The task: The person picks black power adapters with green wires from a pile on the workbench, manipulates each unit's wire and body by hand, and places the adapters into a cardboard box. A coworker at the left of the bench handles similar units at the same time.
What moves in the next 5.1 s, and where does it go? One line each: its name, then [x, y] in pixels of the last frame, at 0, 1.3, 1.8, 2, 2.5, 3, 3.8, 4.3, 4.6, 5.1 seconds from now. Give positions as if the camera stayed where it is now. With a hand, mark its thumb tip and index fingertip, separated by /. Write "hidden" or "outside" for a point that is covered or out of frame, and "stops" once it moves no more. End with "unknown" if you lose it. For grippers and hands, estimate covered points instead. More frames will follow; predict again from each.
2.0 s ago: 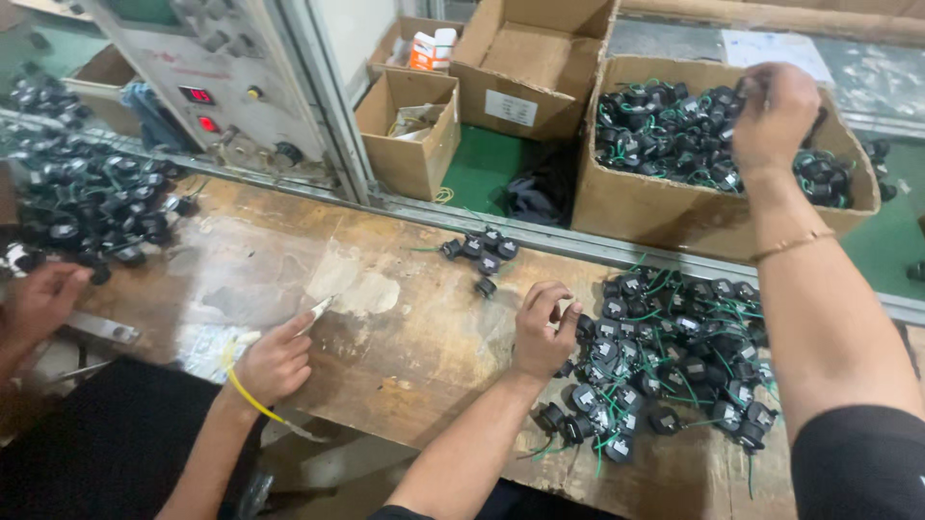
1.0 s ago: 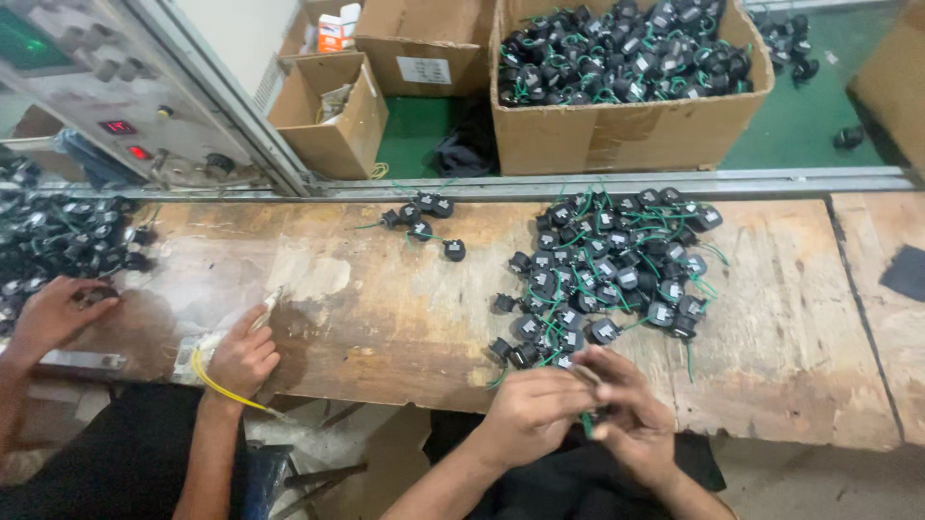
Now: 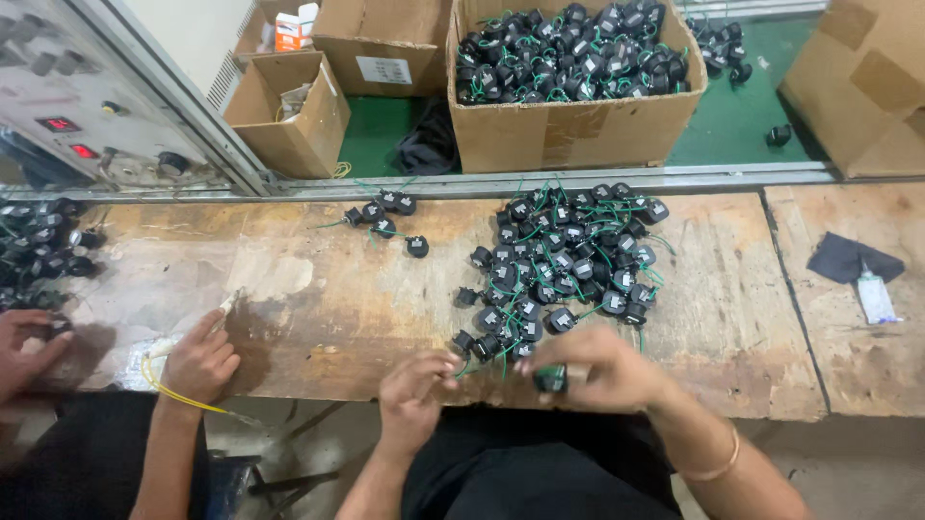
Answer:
black adapter with green wire: [549, 378] [533, 391] [527, 390] [527, 399] [547, 385] [534, 394] [537, 378] [539, 386] [532, 396] [559, 381]
black adapter with green wire: [464, 342] [464, 342] [464, 342] [466, 352] [431, 332] [521, 405] hidden hidden hidden hidden
left hand: [461, 388]/[459, 371] [532, 395]/[523, 379] [456, 358]/[476, 339] [468, 347]/[480, 332] [430, 332]/[439, 314] [519, 377]/[524, 361] [457, 315]/[460, 289] [500, 367]/[511, 348] [513, 382]/[521, 370] [488, 341]/[490, 329]
right hand: [556, 382]/[534, 362] [528, 414]/[526, 384] [523, 403]/[512, 371] [523, 405]/[507, 384] [530, 391]/[525, 374] [523, 411]/[520, 375] [526, 390]/[527, 344] [529, 408]/[526, 379] [525, 419]/[527, 381] [534, 401]/[543, 379]

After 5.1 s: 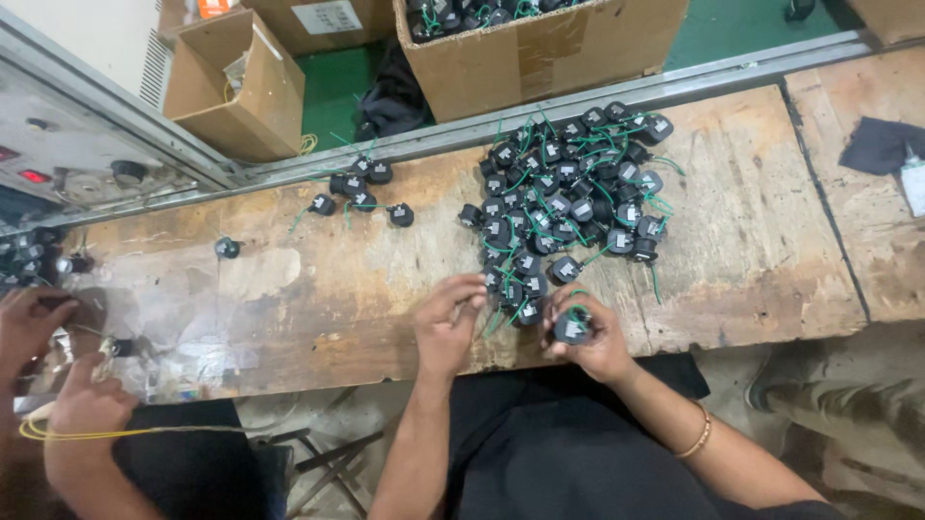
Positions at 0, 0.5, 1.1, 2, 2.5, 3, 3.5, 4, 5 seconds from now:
black adapter with green wire: [572, 328] [586, 318] [567, 335] [596, 308] [592, 318] [607, 311] [600, 306] [595, 320] [590, 322]
black adapter with green wire: hidden [564, 306] [542, 322] [576, 293] [574, 302] [591, 297] [589, 283] [580, 298] [579, 300]
black adapter with green wire: [491, 279] [491, 279] [491, 279] [457, 304] [543, 323] [565, 318] [560, 296] [545, 298] [542, 306]
black adapter with green wire: hidden [508, 287] [508, 287] [508, 287] [508, 287] [508, 287] [480, 292] [545, 328] [541, 334]
left hand: [491, 300]/[491, 288] [463, 242]/[465, 237] [531, 329]/[520, 320] [457, 307]/[454, 293] [526, 326]/[520, 316] [472, 319]/[482, 305] [459, 296]/[459, 287] [533, 333]/[524, 323] [504, 324]/[487, 320]
right hand: [548, 354]/[555, 330] [561, 327]/[545, 297] [537, 350]/[541, 314] [579, 317]/[561, 287] [560, 330]/[554, 302] [585, 321]/[572, 294] [583, 313]/[573, 275] [561, 336]/[562, 297] [558, 337]/[557, 293]

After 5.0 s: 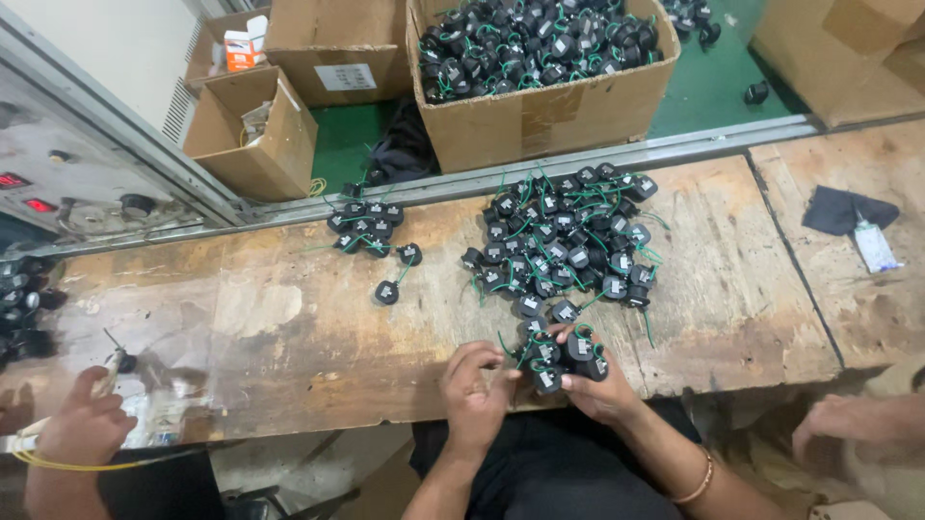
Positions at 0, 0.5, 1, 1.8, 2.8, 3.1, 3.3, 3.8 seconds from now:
black adapter with green wire: [594, 367] [589, 29] hidden hidden hidden hidden hidden hidden
black adapter with green wire: [580, 347] [573, 42] hidden hidden hidden hidden hidden hidden
black adapter with green wire: [545, 351] [546, 48] hidden hidden hidden hidden hidden hidden
black adapter with green wire: [546, 378] [554, 69] hidden hidden hidden hidden hidden hidden
black adapter with green wire: hidden [526, 353] [530, 345] [558, 374] [557, 368] [561, 354] [545, 368] [548, 381]
black adapter with green wire: [530, 331] [530, 331] [530, 331] [530, 331] [533, 332] [471, 331] [533, 367] [532, 379]
left hand: [510, 367]/[494, 363] [506, 355]/[490, 330] [499, 348]/[494, 328] [543, 358]/[554, 347] [509, 357]/[526, 344] [479, 327]/[483, 318] [519, 346]/[525, 335] [534, 364]/[526, 355]
right hand: [563, 381]/[561, 338] [550, 69]/[573, 16] [525, 354]/[520, 347] [541, 389]/[533, 357] [539, 384]/[534, 361] [544, 376]/[542, 337] [533, 387]/[531, 345] [533, 392]/[531, 358]

